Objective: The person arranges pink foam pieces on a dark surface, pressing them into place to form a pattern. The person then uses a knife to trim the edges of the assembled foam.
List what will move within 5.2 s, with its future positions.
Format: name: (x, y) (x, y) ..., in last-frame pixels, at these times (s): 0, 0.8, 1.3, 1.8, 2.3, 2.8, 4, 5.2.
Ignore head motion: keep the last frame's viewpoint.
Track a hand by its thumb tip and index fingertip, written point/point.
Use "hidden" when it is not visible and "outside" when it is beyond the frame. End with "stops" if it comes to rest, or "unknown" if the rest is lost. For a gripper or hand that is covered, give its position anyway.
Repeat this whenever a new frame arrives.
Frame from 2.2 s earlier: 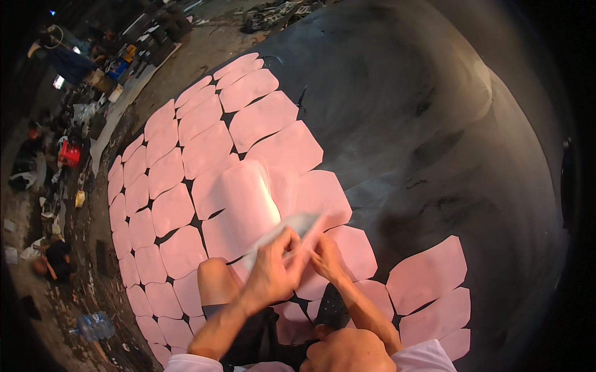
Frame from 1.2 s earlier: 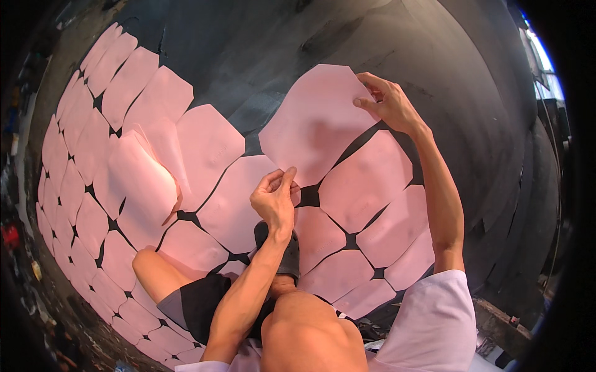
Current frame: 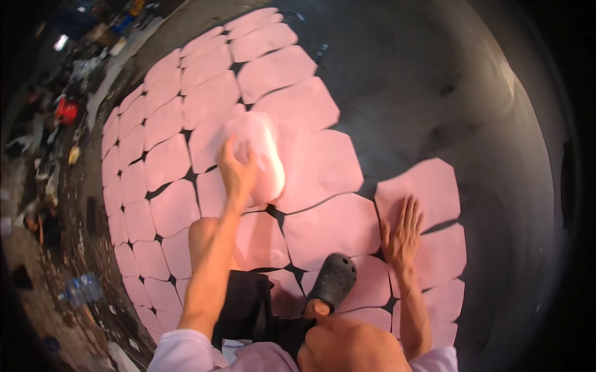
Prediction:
stack of pink foam pieces: (258, 158) (249, 162) (251, 162) (247, 153) stops
wide pink foam piece: hidden (248, 162) (250, 160) (275, 191) (346, 237) (392, 139) stops
wide pink foam piece: hidden hidden hidden hidden hidden hidden (247, 160) (285, 236)
left hand: (254, 152)/(235, 134) (230, 148)/(223, 130) (231, 145)/(226, 130) (288, 218)/(285, 215) (305, 245)/(299, 244) (364, 163)/(352, 162) (347, 155)/(338, 130) (259, 237)/(262, 224)

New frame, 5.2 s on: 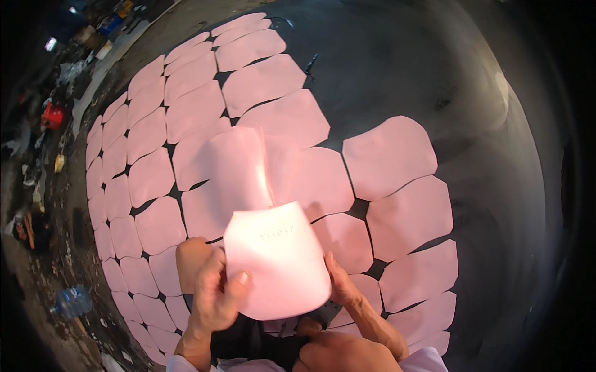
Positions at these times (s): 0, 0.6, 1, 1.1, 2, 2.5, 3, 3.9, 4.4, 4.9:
stack of pink foam pieces: (240, 169) (240, 169) (240, 169) (240, 169) (240, 169) (234, 157) (223, 145) (228, 85) stops
wide pink foam piece: (276, 261) (359, 95) stops
wide pink foam piece: hidden hidden hidden hidden hidden hidden hidden (233, 157) (249, 55) outside
left hand: (250, 269)/(253, 254) (327, 121)/(316, 117) (331, 120)/(320, 116) (332, 120)/(321, 116) (330, 126)/(324, 103) (222, 165)/(214, 141) (223, 178)/(212, 152) (220, 176)/(207, 163) (239, 93)/(237, 90) (302, 68)/(292, 67)
right hand: (323, 254)/(309, 244) (395, 89)/(394, 74) (394, 92)/(394, 78) (394, 92)/(396, 78) (352, 95)/(354, 71) (361, 125)/(371, 98) (363, 137)/(370, 108) (305, 114)/(300, 108) (317, 130)/(303, 144) (367, 37)/(365, 34)

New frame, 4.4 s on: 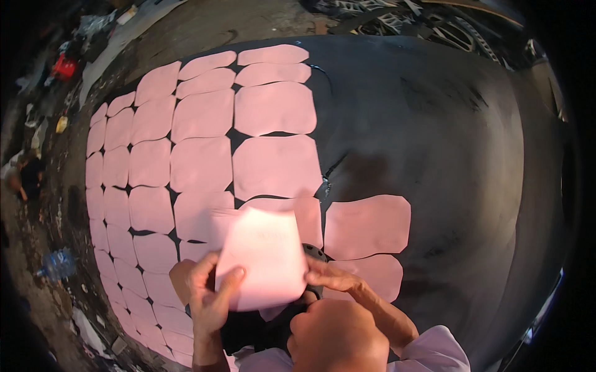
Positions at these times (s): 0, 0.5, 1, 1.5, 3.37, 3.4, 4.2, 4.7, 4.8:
wide pink foam piece: (263, 259) (369, 155) (363, 166) stops
wide pink foam piece: hidden hidden hidden hidden (311, 218) (313, 219) (291, 257) (266, 219) (263, 222)
left hand: (247, 267)/(246, 252) (324, 176)/(315, 162) (332, 183)/(318, 170) (331, 188)/(332, 167) (287, 233)/(283, 230) (289, 235)/(287, 230) (239, 227)/(245, 217) (233, 235)/(225, 222) (231, 238)/(222, 224)
right hand: (309, 271)/(296, 258) (408, 171)/(409, 161) (396, 175)/(401, 168) (367, 159)/(378, 133) (357, 221)/(340, 223) (357, 219)/(340, 222) (399, 192)/(393, 197) (335, 231)/(331, 225) (311, 227)/(302, 222)

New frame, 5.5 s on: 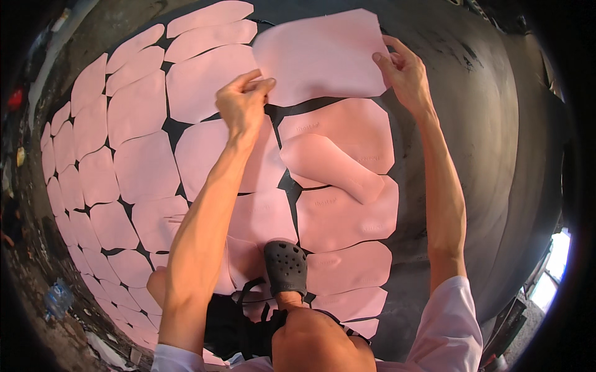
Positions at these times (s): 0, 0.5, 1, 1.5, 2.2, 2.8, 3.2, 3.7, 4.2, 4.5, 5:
wide pink foam piece: (319, 58) (319, 69) stops
narrow pink foam strip: (332, 165) (332, 165) (332, 165) (332, 165) (332, 165) (322, 171) (320, 168) (330, 173) stops
narrow pink foam strip: hidden hidden hidden hidden hidden hidden hidden (195, 276) (296, 82) (303, 14) (306, 22)
left hand: (269, 83)/(257, 73) (278, 90)/(262, 80) (277, 90)/(266, 83) (280, 91)/(264, 65) (299, 137)/(278, 105) (269, 187)/(261, 170) (205, 255)/(182, 254) (209, 275)/(197, 265) (247, 96)/(246, 102) (262, 34)/(255, 37) (264, 41)/(253, 38)
right hand: (374, 57)/(373, 43) (366, 65)/(367, 53) (365, 64)/(369, 52) (363, 55)/(372, 34) (345, 107)/(361, 81) (352, 192)/(360, 173) (312, 196)/(314, 172) (222, 253)/(204, 248) (341, 92)/(340, 73) (344, 12)/(349, 10) (345, 20)/(352, 19)

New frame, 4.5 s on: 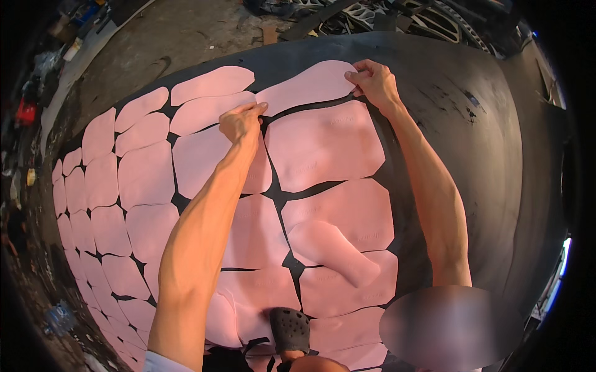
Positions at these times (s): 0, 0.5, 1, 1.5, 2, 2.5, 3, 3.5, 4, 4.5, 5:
stack of pink foam pieces: (221, 316) (221, 316) (221, 316) (221, 316) (221, 316) (221, 316) (221, 316) (221, 316) (221, 316) (221, 316) (238, 318)
narrow pink foam strip: (333, 250) (333, 250) (333, 250) (329, 249) (325, 205) (305, 65) (301, 65) (294, 68) stops
left hand: (266, 105)/(259, 106) (268, 111)/(258, 107) (273, 126)/(263, 107) (304, 250)/(298, 230) (280, 200)/(277, 193) (263, 80)/(258, 82) (260, 86)/(254, 85) (285, 87)/(271, 68) (136, 300)/(131, 309) (159, 316)/(162, 341) (155, 309)/(164, 326)
right hand: (347, 77)/(352, 72) (349, 84)/(355, 81) (313, 102)/(316, 78) (338, 271)/(357, 242) (380, 226)/(381, 215) (344, 55)/(349, 48) (343, 55)/(346, 46) (307, 71)/(311, 52) (320, 169)/(336, 139) (222, 298)/(212, 265) (247, 307)/(261, 287)

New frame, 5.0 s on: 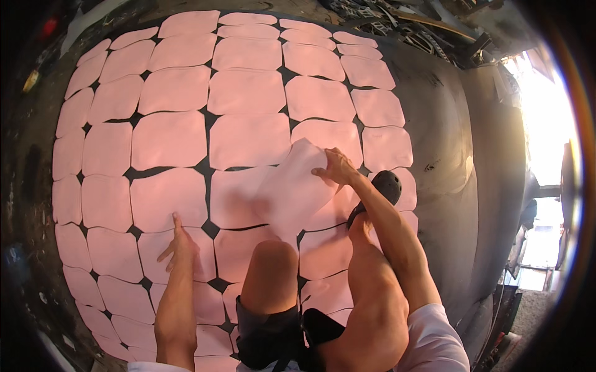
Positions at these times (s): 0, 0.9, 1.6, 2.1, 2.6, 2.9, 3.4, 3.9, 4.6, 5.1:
stack of pink foam pieces: (298, 189) (356, 228) (354, 230) (349, 218) (349, 218) (349, 218) (349, 218) (349, 218) (349, 218) (340, 212)
wide pink foam piece: hidden hidden (352, 227) (403, 264) (416, 314) (416, 318) (410, 317) stops
left hand: (170, 213)/(164, 253) (152, 208)/(155, 223) (331, 226)/(319, 214) (389, 287)/(400, 280) (399, 319)/(398, 314) (401, 323)/(398, 323) (393, 328)/(388, 328) (395, 328)/(390, 329) (380, 331)/(395, 319) (343, 209)/(328, 192)
right hand: (311, 173)/(319, 158) (376, 246)/(383, 243) (364, 265)/(377, 250) (411, 281)/(420, 273) (433, 321)/(441, 309) (434, 323)/(440, 312) (430, 318)/(434, 312) (428, 316)/(432, 312) (407, 312)/(418, 302) (397, 311)/(410, 309)

